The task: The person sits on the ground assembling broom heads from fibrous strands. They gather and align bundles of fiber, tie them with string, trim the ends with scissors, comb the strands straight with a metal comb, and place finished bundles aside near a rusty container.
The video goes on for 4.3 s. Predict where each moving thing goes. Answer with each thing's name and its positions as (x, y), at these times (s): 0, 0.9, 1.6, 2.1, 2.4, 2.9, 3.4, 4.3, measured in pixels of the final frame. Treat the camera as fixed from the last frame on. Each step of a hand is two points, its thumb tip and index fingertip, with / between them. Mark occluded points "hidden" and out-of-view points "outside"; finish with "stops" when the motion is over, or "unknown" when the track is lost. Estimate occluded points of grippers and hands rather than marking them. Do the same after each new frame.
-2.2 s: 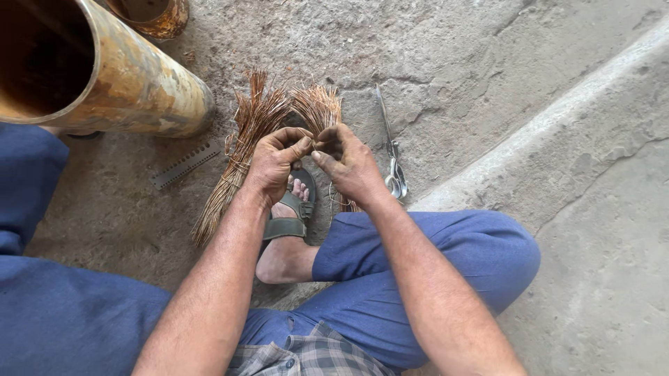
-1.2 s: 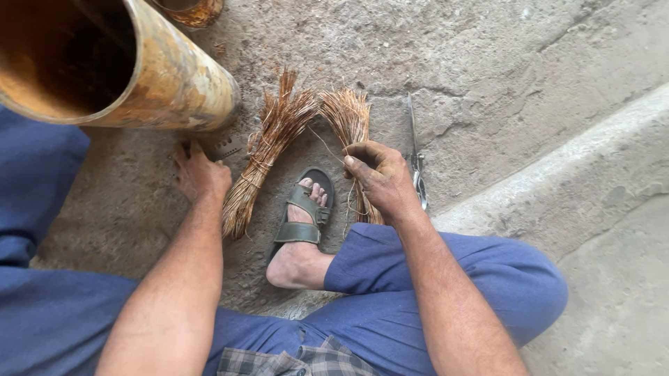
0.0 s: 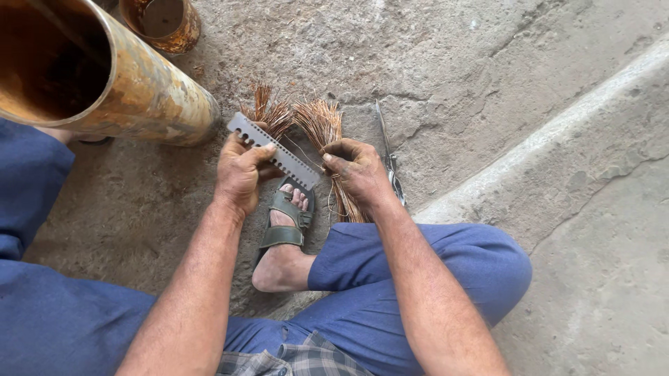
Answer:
notched metal wire gauge plate (comb): (274, 153) (289, 166) (296, 168) (298, 161) (297, 166) stops
left hand: (273, 146)/(263, 123) (304, 172)/(290, 122) (302, 172)/(310, 137) (303, 164)/(312, 131) (303, 168)/(315, 135) (300, 171)/(314, 136) (301, 172)/(314, 139) (300, 171)/(312, 141)

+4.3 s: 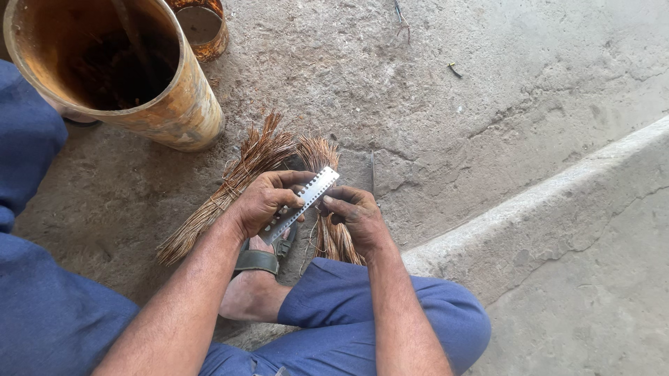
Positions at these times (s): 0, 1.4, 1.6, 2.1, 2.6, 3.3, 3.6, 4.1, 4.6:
left hand: (298, 205)/(314, 179) (297, 208)/(317, 183) (298, 206)/(317, 182) (305, 202)/(318, 182) (316, 192)/(321, 180) stops

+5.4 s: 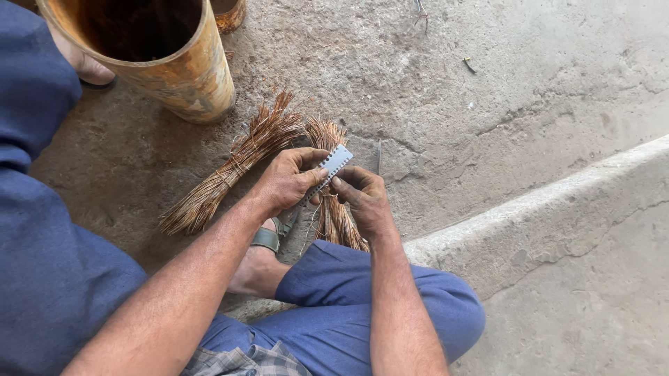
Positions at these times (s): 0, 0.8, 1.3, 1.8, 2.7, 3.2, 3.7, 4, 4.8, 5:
notched metal wire gauge plate (comb): (316, 182) (312, 182) (310, 185) (309, 186) (308, 186) (308, 186) (308, 184) (310, 184) (244, 147) (246, 148)
left hand: (327, 172)/(332, 158) (322, 171)/(329, 158) (322, 174)/(328, 164) (322, 174)/(327, 164) (319, 173)/(326, 165) (318, 174)/(326, 165) (320, 175)/(326, 163) (321, 176)/(327, 163) (245, 133)/(240, 120) (246, 134)/(243, 122)
right hand: (333, 181)/(331, 178) (334, 180)/(331, 176) (333, 183)/(329, 180) (331, 182)/(328, 180) (330, 183)/(327, 179) (329, 182)/(325, 179) (330, 181)/(326, 179) (331, 180)/(326, 179) (351, 165)/(360, 153) (315, 165)/(320, 155)

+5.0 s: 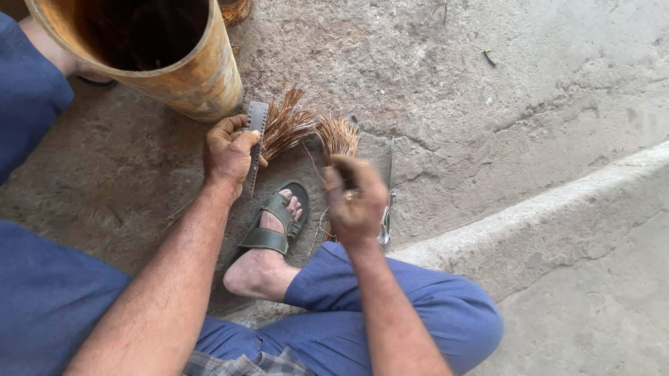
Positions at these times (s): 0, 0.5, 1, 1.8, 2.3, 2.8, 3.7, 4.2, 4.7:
notched metal wire gauge plate (comb): (254, 147) (245, 151) (245, 162) (250, 167) stops
left hand: (254, 133)/(251, 120) (248, 137)/(245, 120) (250, 148)/(247, 129) (257, 155)/(261, 137) (259, 156)/(266, 142) (257, 158)/(260, 138) (263, 158)/(271, 145) (263, 154)/(267, 138) (261, 160)/(264, 142)
right hand: (327, 170)/(332, 158) (271, 127)/(275, 118) (277, 148)/(273, 144) (276, 158)/(271, 152) (278, 160)/(273, 154) (277, 162)/(272, 157) (277, 164)/(272, 160) (276, 161)/(271, 158) (281, 160)/(278, 155)

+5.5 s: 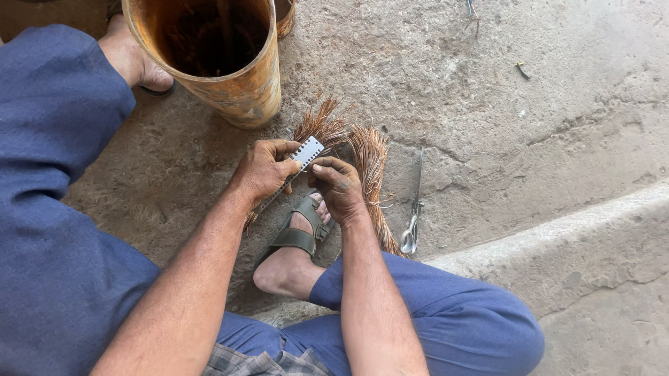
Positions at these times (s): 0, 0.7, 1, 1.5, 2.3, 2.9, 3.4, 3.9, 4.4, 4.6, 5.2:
notched metal wire gauge plate (comb): (292, 172) (291, 175) (291, 176) (290, 180) (269, 174) (302, 125) (350, 102) (55, 61) (162, 167) (154, 170) (154, 179)
left hand: (301, 164)/(303, 149) (301, 166)/(305, 155) (301, 167)/(307, 157) (300, 166)/(307, 158) (270, 174)/(270, 167) (303, 144)/(302, 124) (333, 122)/(348, 98) (70, 64)/(50, 49) (166, 169)/(165, 167) (158, 164)/(157, 168) (159, 184)/(155, 178)
right hand: (317, 168)/(314, 165) (313, 171)/(311, 168) (313, 171)/(310, 168) (311, 170)/(307, 166) (341, 145)/(340, 126) (294, 173)/(292, 165) (319, 150)/(317, 141) (347, 140)/(346, 141) (333, 164)/(341, 162) (331, 170)/(339, 167) (313, 164)/(325, 164)

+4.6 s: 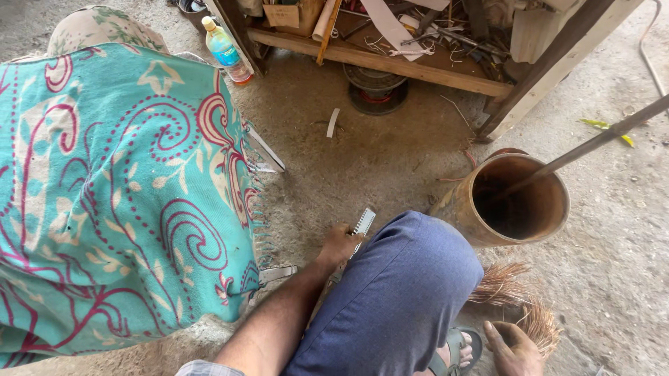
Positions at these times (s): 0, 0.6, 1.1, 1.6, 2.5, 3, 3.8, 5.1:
notched metal wire gauge plate (comb): (356, 236) (347, 239) (350, 241) (353, 243) (347, 244) (348, 239) (380, 140) (391, 4)
left hand: (363, 235)/(357, 235) (350, 245)/(346, 238) (357, 255)/(349, 255) (360, 260)/(350, 254) (350, 261)/(340, 254) (354, 261)/(345, 255) (378, 158)/(373, 150) (503, 164)/(509, 165)
right hand: (488, 324)/(493, 326) (473, 308)/(480, 313) (473, 315)/(480, 318) (471, 325)/(478, 331) (464, 328)/(470, 334) (464, 327)/(467, 331) (465, 332)/(466, 337) (446, 311)/(453, 314)

